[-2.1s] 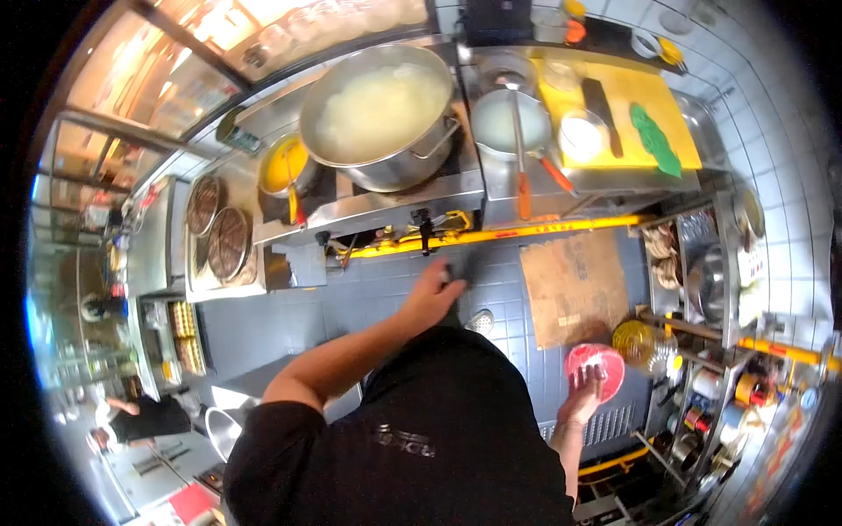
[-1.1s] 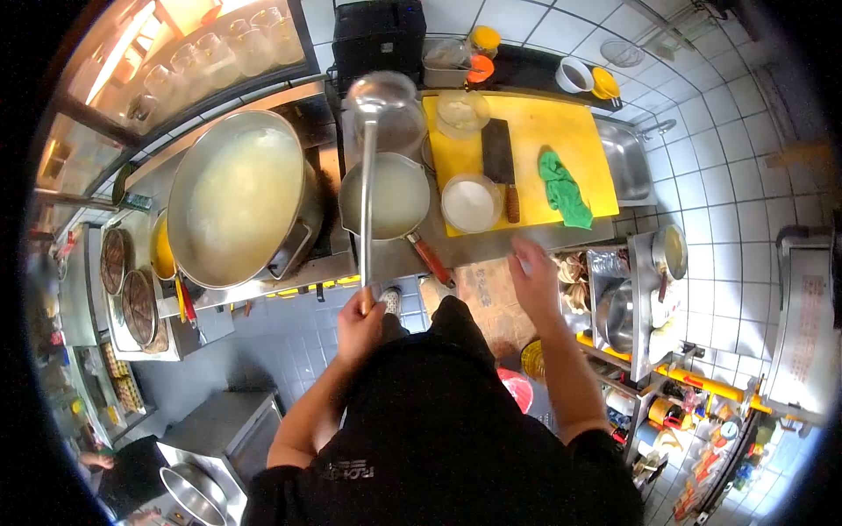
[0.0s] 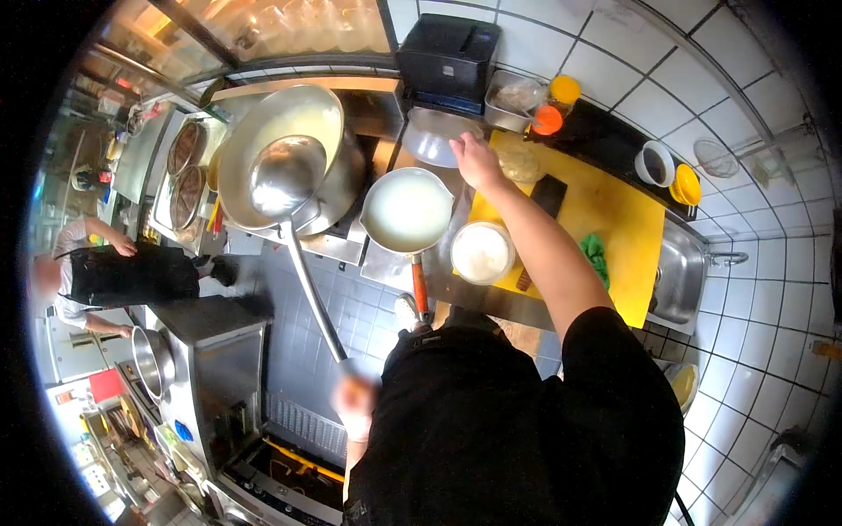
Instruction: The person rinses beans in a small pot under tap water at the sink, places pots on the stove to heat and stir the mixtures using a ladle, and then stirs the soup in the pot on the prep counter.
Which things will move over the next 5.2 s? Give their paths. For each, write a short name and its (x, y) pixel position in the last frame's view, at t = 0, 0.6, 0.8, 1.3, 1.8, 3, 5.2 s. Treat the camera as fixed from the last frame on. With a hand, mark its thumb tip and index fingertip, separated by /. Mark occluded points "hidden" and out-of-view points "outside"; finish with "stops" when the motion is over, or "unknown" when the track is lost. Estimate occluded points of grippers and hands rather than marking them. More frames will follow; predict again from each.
long steel ladle with wooden handle: (292, 243) (271, 226) (274, 232) (252, 254) (239, 248) (265, 207) (287, 198)
clear round plastic container: (441, 137) (520, 220) (604, 247) (636, 242) stops
green cloth: (593, 255) (593, 255) (593, 255) (593, 255) (585, 270) (583, 287) (599, 432)
left hand: (365, 372)/(365, 370) (343, 369)/(353, 367) (352, 370)/(357, 382) (330, 373)/(326, 367) (278, 336)/(261, 321) (266, 269)/(260, 258) (340, 292)/(342, 292)
right hand: (452, 142)/(463, 139) (555, 247)/(558, 243) (621, 274)/(626, 269) (616, 276)/(639, 272) (582, 302)/(595, 291) (612, 303)/(605, 286) (627, 469)/(636, 443)

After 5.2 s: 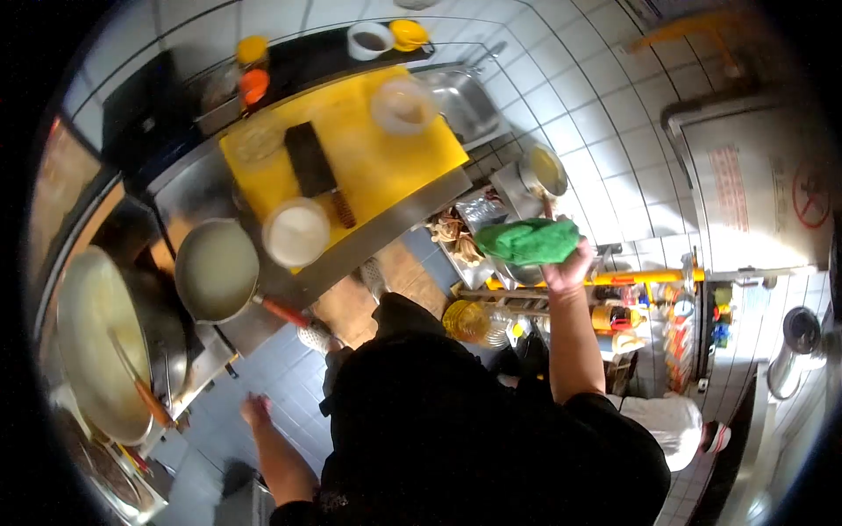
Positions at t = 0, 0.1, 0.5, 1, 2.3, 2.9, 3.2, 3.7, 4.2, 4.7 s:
clear round plastic container: (404, 105) (404, 105) (404, 105) (404, 105) (404, 105) (382, 124) (373, 141) (361, 148) stops
green cloth: (526, 242) (517, 231) (355, 172) stops
red-handled saucepan of green beans: (543, 172) (543, 172) (543, 172) (545, 171) (542, 168) (536, 154) (512, 142) (460, 136) (438, 133) (438, 134)
left hand: (252, 392)/(253, 391) (290, 408)/(283, 403) (350, 381)/(346, 380) (384, 335)/(378, 335) (426, 176)/(417, 166) (417, 139)/(410, 132) (413, 163)/(405, 142) (379, 299)/(358, 288) (373, 365)/(357, 366) (363, 358)/(349, 359)
right hand: (579, 238)/(562, 216) (561, 226)/(540, 207) (437, 164)/(428, 150) (547, 206)/(546, 211) (546, 205)/(548, 208) (554, 202)/(557, 203) (550, 194)/(550, 195) (523, 180)/(525, 182) (510, 170)/(514, 172) (510, 172)/(510, 170)

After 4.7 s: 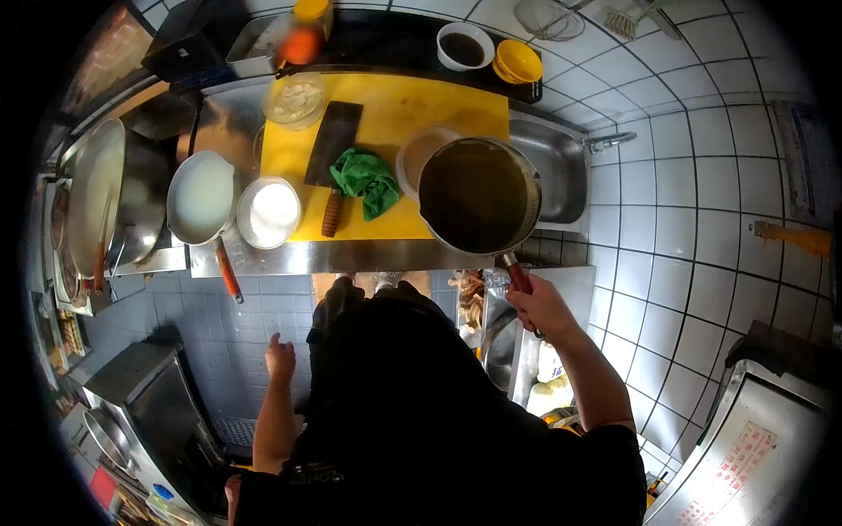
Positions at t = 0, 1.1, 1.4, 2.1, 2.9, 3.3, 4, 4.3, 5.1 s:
right hand: (509, 296)/(513, 293) (494, 298)/(497, 306) (490, 299)/(495, 305) (488, 297)/(492, 305) (490, 290)/(496, 301) (491, 293)/(497, 298) (491, 289)/(497, 295) (492, 287)/(498, 293) (497, 280)/(501, 284)

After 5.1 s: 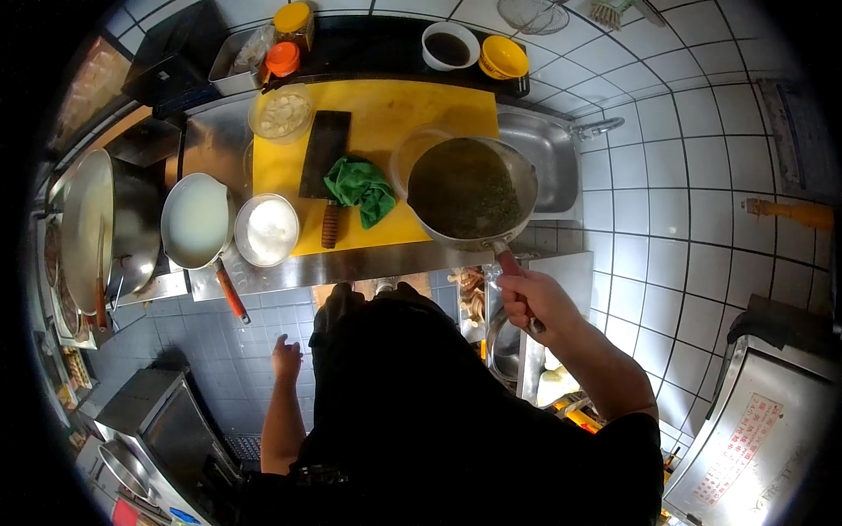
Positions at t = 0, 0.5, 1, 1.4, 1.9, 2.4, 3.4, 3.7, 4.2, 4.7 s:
red-handled saucepan of green beans: (472, 192) (473, 192) (475, 194) (475, 194) (473, 192) (473, 188) (496, 196) (500, 193) (510, 182) (518, 173)
left hand: (296, 344)/(288, 335) (296, 344)/(288, 334) (297, 344)/(289, 334) (298, 346)/(290, 336) (301, 346)/(293, 336) (302, 346)/(294, 336) (297, 338)/(289, 328) (305, 327)/(297, 316) (314, 328)/(306, 317) (311, 333)/(304, 323)
right hand: (503, 279)/(507, 282) (506, 278)/(511, 282) (514, 272)/(512, 280) (520, 264)/(518, 274) (526, 251)/(521, 266) (527, 244)/(523, 259) (533, 284)/(529, 288) (514, 286)/(512, 289) (512, 279)/(513, 286) (513, 267)/(515, 275)

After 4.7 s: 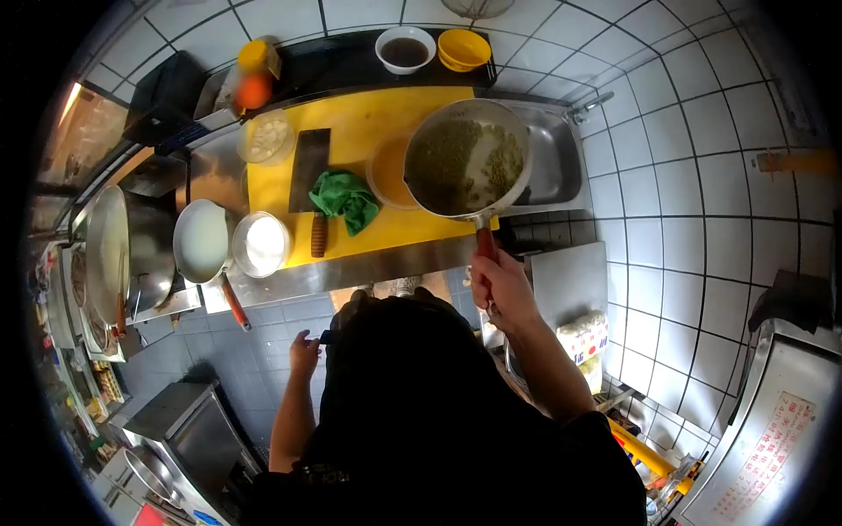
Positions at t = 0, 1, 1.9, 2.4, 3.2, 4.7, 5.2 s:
red-handled saucepan of green beans: (468, 159) (469, 150) (465, 148) (463, 145) (463, 142) stops
right hand: (475, 258)/(480, 267) (474, 248)/(478, 260) (468, 252)/(472, 257) (466, 251)/(469, 254) (463, 250)/(466, 250) stops

